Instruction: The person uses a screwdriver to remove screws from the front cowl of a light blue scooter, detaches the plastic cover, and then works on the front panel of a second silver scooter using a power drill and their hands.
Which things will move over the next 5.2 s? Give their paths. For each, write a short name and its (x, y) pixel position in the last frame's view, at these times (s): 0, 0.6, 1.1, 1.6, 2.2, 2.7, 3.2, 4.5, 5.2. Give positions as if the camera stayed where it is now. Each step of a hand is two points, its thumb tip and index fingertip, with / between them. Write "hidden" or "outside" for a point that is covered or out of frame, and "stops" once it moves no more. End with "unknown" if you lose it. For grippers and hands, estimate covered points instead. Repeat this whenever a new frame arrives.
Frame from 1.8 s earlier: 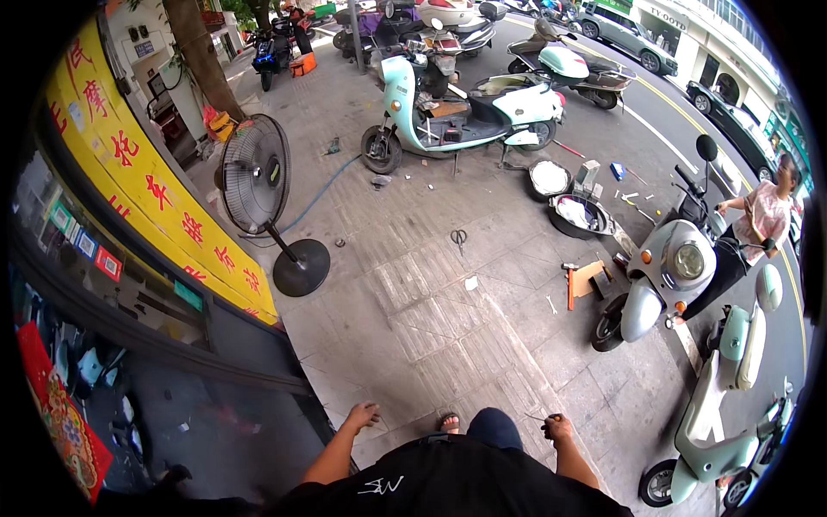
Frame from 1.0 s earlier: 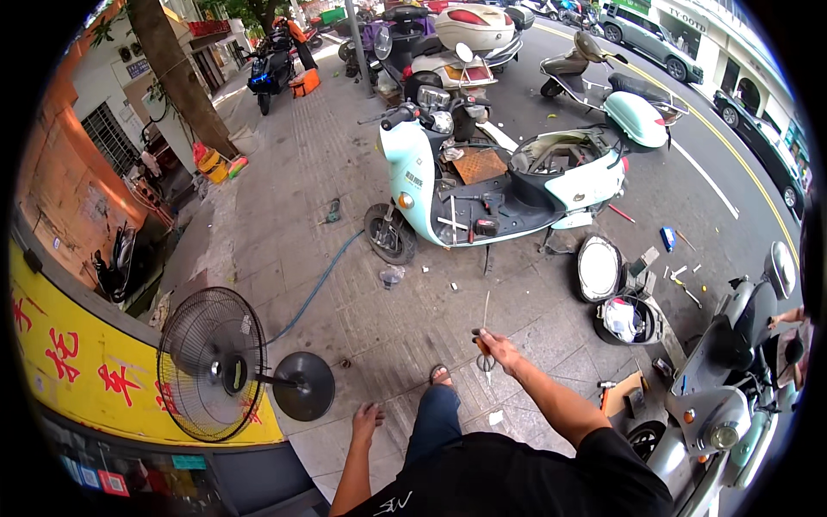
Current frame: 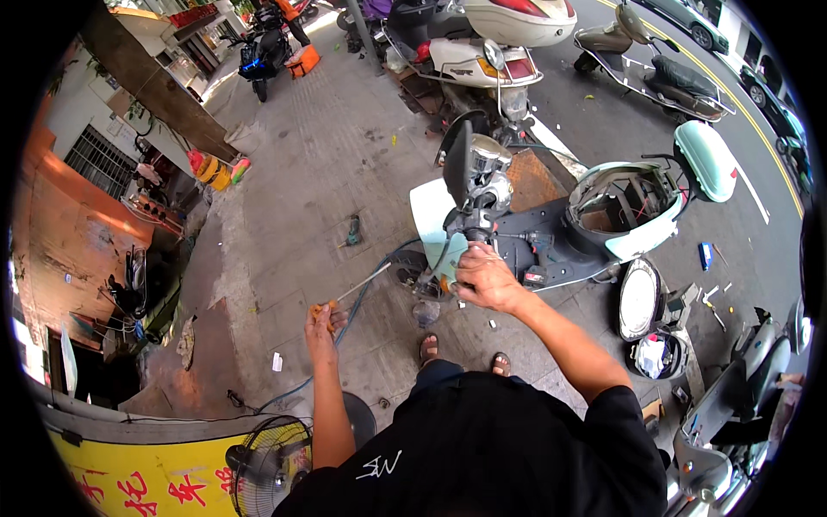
orange T-handle screwdriver: (344, 296) (386, 220) (397, 216) (393, 225) (398, 202) (395, 207) (392, 231) (392, 215) (399, 221)
small black scooter windshield: (459, 162) (479, 187) (481, 186) (477, 187) (484, 188) (478, 186) (476, 204) (472, 193) (485, 192)
scooter handlebar with mirrors and round gauge: (486, 187) (500, 195) (500, 187) (502, 176) stops
left hand: (325, 306)/(329, 304) (371, 217)/(374, 219) (384, 212)/(387, 213) (379, 226)/(380, 229) (390, 206)/(388, 200) (389, 198)/(385, 206) (380, 212)/(378, 227) (370, 211)/(371, 201) (379, 222)/(377, 212)
right hand: (460, 289)/(463, 279) (509, 251)/(504, 257) (476, 209)/(473, 218) (470, 213)/(468, 217) (473, 216)/(471, 218) (468, 211)/(465, 209) (465, 235)/(465, 221) (465, 223)/(461, 213) (478, 218)/(475, 220)

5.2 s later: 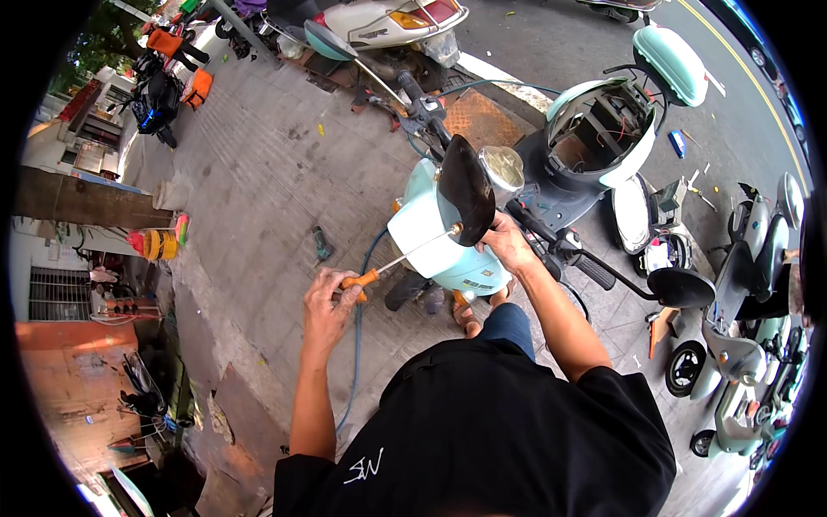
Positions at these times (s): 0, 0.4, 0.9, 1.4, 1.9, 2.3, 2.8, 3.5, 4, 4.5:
orange T-handle screwdriver: (381, 270) (383, 267) (391, 266) (388, 258) (386, 266) (397, 278) (377, 266) (384, 260) (383, 263) (387, 300)
left hand: (360, 285)/(350, 269) (341, 278)/(356, 264) (352, 271)/(359, 255) (353, 276)/(366, 266) (351, 275)/(366, 262) (361, 278)/(377, 272) (376, 269)/(375, 247) (390, 259)/(385, 249) (395, 256)/(394, 253) (397, 290)/(393, 283)

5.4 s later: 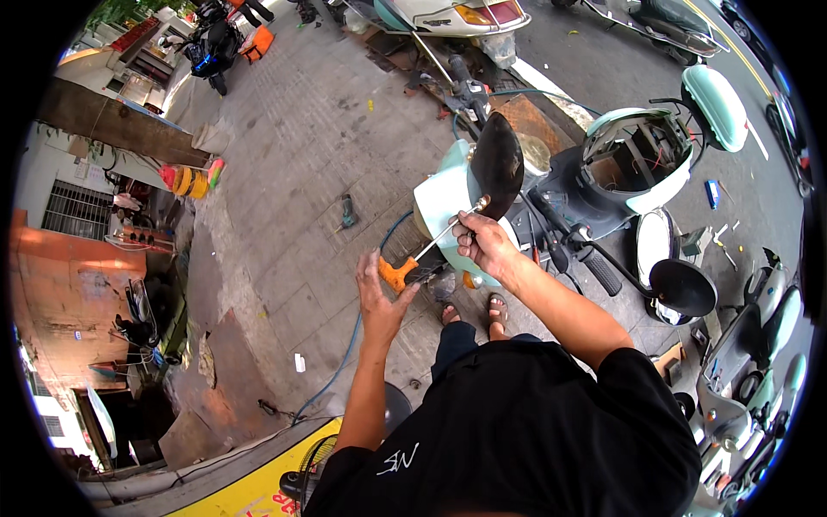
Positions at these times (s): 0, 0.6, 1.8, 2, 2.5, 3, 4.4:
orange T-handle screwdriver: (416, 258) (396, 234) (392, 251) (399, 249) (362, 243) (356, 237) (381, 237)
small black scooter windshield: (498, 165) (494, 168) (490, 170) (494, 171) (483, 172) (475, 174) (487, 173)
left hand: (412, 281)/(381, 252) (390, 248)/(385, 229) (401, 240)/(388, 232) (396, 242)/(385, 235) (381, 239)/(367, 234) (378, 233)/(362, 226) (378, 226)/(366, 228)
right hand: (462, 213)/(455, 223) (475, 224)/(487, 215) (476, 222)/(478, 215) (489, 231)/(481, 214) (493, 221)/(476, 224) (479, 212)/(469, 210) (478, 212)/(473, 203)

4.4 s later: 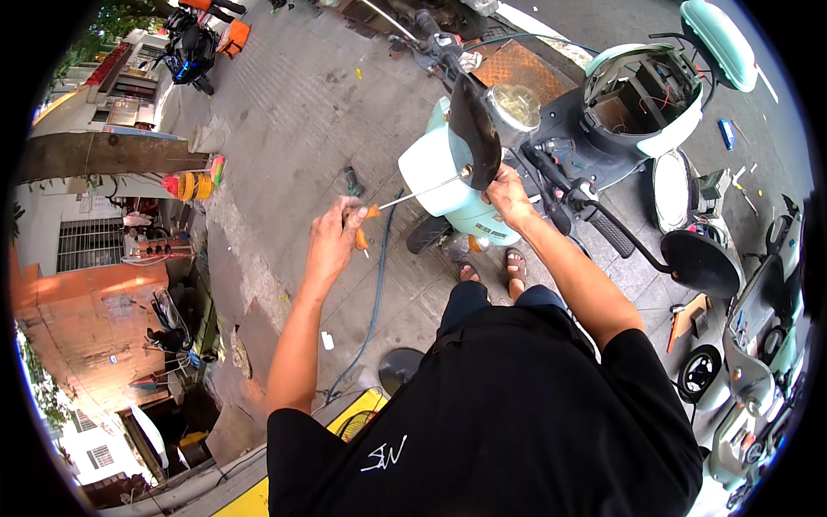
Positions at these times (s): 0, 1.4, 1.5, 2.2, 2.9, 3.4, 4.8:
orange T-handle screwdriver: (381, 208) (388, 214) (387, 219) (452, 223) (500, 270) (500, 270) (412, 280)
small black scooter windshield: (474, 131) (477, 128) (470, 130) (505, 118) (509, 126) (506, 112) (496, 125)
left hand: (360, 207)/(352, 208) (343, 204)/(347, 194) (342, 208)/(348, 198) (400, 220)/(392, 205) (410, 276)/(410, 277) (490, 299)/(489, 299) (414, 296)/(408, 284)
right hand: (470, 173)/(464, 165) (476, 176)/(473, 172) (474, 176)/(470, 172) (501, 160)/(501, 158) (498, 169)/(502, 170) (515, 150)/(531, 161) (489, 169)/(492, 173)

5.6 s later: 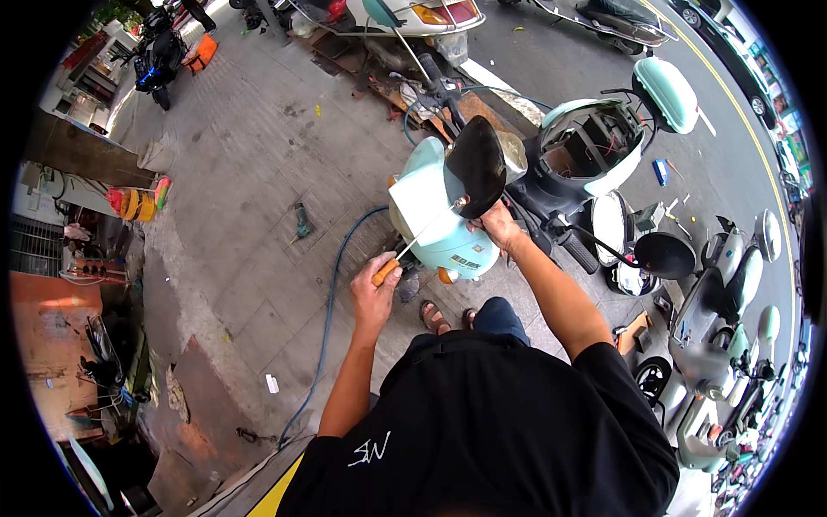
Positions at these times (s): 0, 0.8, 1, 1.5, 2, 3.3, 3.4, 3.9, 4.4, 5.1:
orange T-handle screwdriver: (399, 257) (397, 252) (397, 246) (388, 236) (379, 228) (350, 232) (351, 236) (357, 230) (363, 229) (350, 235)
small black scooter windshield: (476, 167) (475, 167) (474, 168) (471, 168) (473, 169) (445, 170) (452, 173) (454, 169) (457, 168) (439, 158)
left hand: (400, 269)/(393, 255) (398, 266)/(391, 249) (398, 258)/(388, 244) (354, 223)/(380, 224) (341, 236)/(356, 221) (329, 248)/(327, 231) (331, 244)/(326, 237) (320, 236)/(329, 228) (364, 234)/(365, 218) (366, 225)/(364, 219)
right hand: (468, 206)/(474, 211) (467, 209)/(471, 213) (467, 210)/(469, 212) (464, 210)/(464, 210) (463, 206)/(461, 212) (445, 205)/(438, 203) (448, 205)/(441, 203) (450, 206)/(441, 204) (452, 204)/(445, 203) (438, 203)/(433, 207)

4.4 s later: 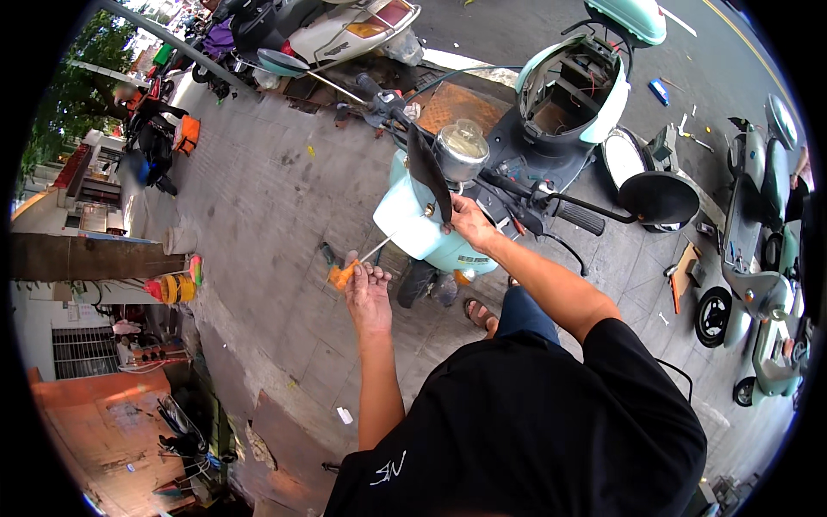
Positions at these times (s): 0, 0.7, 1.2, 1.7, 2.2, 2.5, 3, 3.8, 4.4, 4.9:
orange T-handle screwdriver: (358, 262) (354, 268) (355, 269) (355, 273) (352, 266) (361, 267) (355, 260) (482, 222) (460, 199) (463, 196)
small black scooter windshield: (428, 173) (404, 172) (399, 175) (405, 173) (412, 176) (418, 173) (422, 171) stops
left hand: (357, 269)/(357, 252) (359, 258)/(359, 252) (363, 256)/(364, 255) (371, 253)/(368, 251) (376, 245)/(373, 245) (381, 241)/(379, 239) (366, 244)/(373, 242) (443, 253)/(428, 242) (431, 213)/(422, 209) (421, 223)/(418, 217)
right hand: (440, 209)/(432, 210) (421, 214)/(419, 219) (419, 217)/(416, 220) (421, 214)/(418, 218) (425, 210)/(421, 216) (429, 206)/(427, 213) (445, 201)/(444, 209) (473, 246)/(465, 250) (442, 215)/(439, 209) (445, 215)/(442, 206)

